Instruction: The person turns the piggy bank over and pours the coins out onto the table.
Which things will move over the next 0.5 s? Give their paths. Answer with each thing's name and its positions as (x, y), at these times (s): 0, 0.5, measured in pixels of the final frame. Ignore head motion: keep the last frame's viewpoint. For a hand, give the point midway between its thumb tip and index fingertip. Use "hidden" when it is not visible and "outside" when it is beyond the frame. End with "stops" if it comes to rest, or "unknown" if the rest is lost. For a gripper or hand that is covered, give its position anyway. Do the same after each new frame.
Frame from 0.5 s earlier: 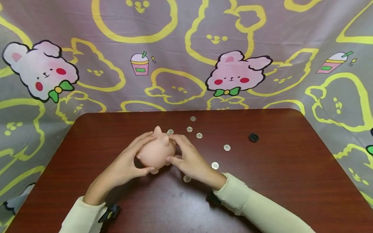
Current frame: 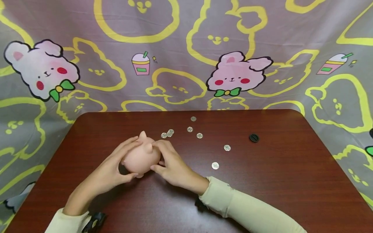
pink piggy bank: (141, 155) (130, 154)
left hand: (140, 159) (127, 159)
right hand: (150, 157) (137, 161)

